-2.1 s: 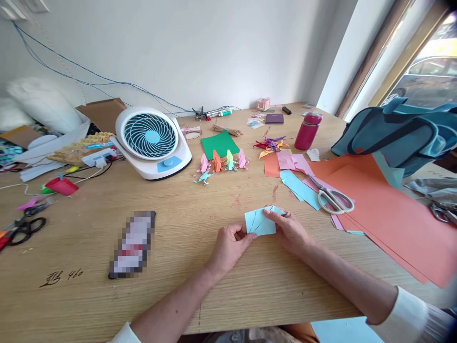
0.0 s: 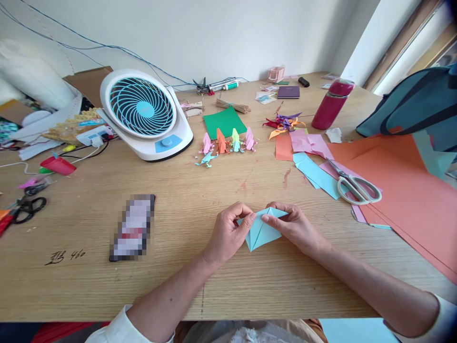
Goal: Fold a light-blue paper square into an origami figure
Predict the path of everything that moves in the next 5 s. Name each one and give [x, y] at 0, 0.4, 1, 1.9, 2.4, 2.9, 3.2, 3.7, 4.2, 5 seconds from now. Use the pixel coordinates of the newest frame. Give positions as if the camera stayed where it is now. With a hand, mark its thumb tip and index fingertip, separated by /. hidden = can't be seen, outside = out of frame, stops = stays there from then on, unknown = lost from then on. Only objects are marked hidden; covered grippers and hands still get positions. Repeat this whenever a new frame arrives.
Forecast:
light-blue folded origami paper: [263, 229] [259, 223] [253, 209] [260, 209] [261, 209] [256, 205] [257, 203] stops
left hand: [255, 213]/[252, 225] [259, 219]/[250, 226] [255, 212]/[248, 205] [250, 210]/[253, 211] [251, 219]/[259, 220] [260, 224]/[256, 220] [257, 219]/[254, 220] [256, 219]/[251, 209] [256, 218]/[240, 186] [255, 213]/[243, 188]
right hand: [263, 217]/[271, 224] [265, 210]/[273, 220] [272, 206]/[270, 195] [276, 218]/[270, 220] [275, 220]/[269, 221] [269, 213]/[271, 215] [267, 211]/[272, 213] [268, 209]/[274, 211] [268, 207]/[276, 205] [267, 208]/[274, 185]

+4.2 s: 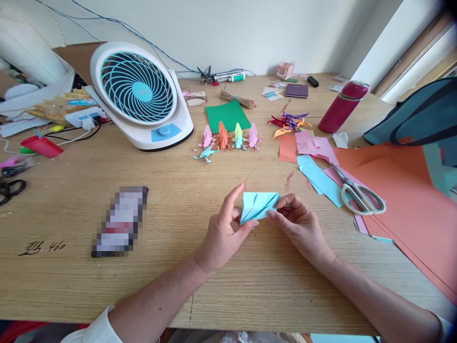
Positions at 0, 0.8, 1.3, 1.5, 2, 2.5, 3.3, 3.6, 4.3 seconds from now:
left hand: [255, 221]/[241, 186] [255, 217]/[244, 188] [259, 219]/[251, 205] [259, 221]/[255, 214] [257, 221]/[255, 220] [259, 221]/[258, 218] [260, 220]/[258, 215] stops
right hand: [270, 212]/[278, 210] [269, 212]/[277, 188] [259, 224]/[260, 221] [260, 221]/[263, 222] [259, 222]/[261, 224] [258, 221]/[263, 227] [263, 216]/[269, 228] [264, 213]/[274, 229] [261, 219]/[267, 228]

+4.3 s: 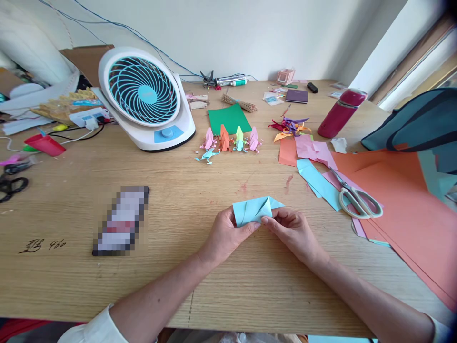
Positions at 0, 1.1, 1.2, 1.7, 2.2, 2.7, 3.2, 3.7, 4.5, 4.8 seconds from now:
light-blue folded origami paper: [253, 211] [254, 211] [254, 211] [253, 220] [253, 230] [252, 227] [248, 228] [246, 226] [239, 218] [239, 217]
left hand: [263, 222]/[259, 215] [263, 223]/[259, 224] [262, 223]/[260, 224] [260, 219]/[255, 217] [260, 225]/[253, 229] [258, 219]/[250, 224] [255, 215]/[248, 222] [253, 212]/[245, 220] [241, 202]/[235, 210] [246, 209]/[238, 211]

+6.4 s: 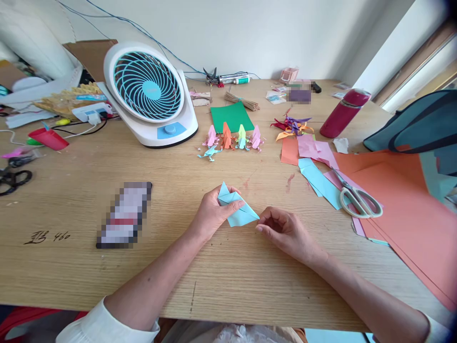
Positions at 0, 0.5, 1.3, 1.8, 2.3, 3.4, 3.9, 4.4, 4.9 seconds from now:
light-blue folded origami paper: [238, 208] [239, 212] [242, 213] [248, 215] [253, 218] [254, 226] [261, 205] [263, 202] [264, 200]
left hand: [247, 202]/[237, 196] [246, 203]/[239, 197] [247, 203]/[240, 198] [251, 213]/[246, 204] [248, 217]/[254, 199] [258, 220]/[254, 191] [267, 223]/[258, 216] [263, 224]/[257, 219] [259, 220]/[253, 212]
right hand: [257, 227]/[262, 230] [260, 220]/[261, 234] [268, 212]/[263, 233] [261, 221]/[257, 224] [266, 212]/[266, 229] [264, 226]/[266, 233] [268, 213]/[271, 218] [266, 212]/[270, 219] [269, 211]/[272, 212]

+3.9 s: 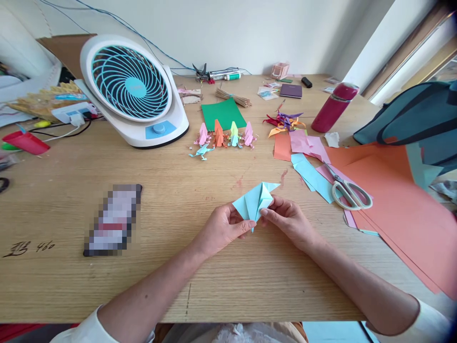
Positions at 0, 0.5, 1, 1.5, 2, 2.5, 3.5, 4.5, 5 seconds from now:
light-blue folded origami paper: [254, 203] [256, 200] [257, 198] [257, 218] [254, 223] [254, 226] [253, 225] [258, 223] [258, 222]
left hand: [261, 221]/[252, 214] [257, 222]/[251, 217] [252, 218]/[246, 210] [247, 226]/[245, 207] [244, 228]/[240, 229] [240, 234]/[237, 239] [239, 228]/[235, 233] [241, 237]/[251, 230] [236, 235]/[250, 232]
right hand: [261, 211]/[264, 216] [259, 209]/[263, 217] [262, 208]/[265, 210] [264, 226]/[266, 226] [264, 234]/[264, 239] [263, 236]/[267, 243] [263, 235]/[265, 242] [268, 235]/[259, 228] [270, 235]/[262, 221]

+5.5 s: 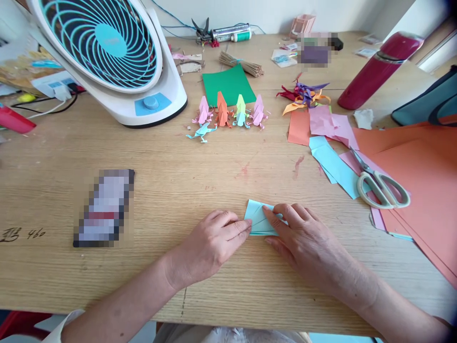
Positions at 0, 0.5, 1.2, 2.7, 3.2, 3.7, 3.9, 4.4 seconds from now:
left hand: [243, 239]/[254, 231] [242, 238]/[253, 232] [244, 238]/[254, 232] [240, 229]/[250, 234] [241, 228]/[251, 231] [235, 227]/[250, 232] [233, 226]/[249, 229] [234, 244]/[248, 237]
right hand: [271, 234]/[264, 211] [268, 231]/[258, 206] [256, 233]/[250, 200] [274, 232]/[271, 235] [277, 232]/[272, 236] [273, 222]/[272, 226] [272, 222]/[269, 224] [272, 223]/[271, 228]

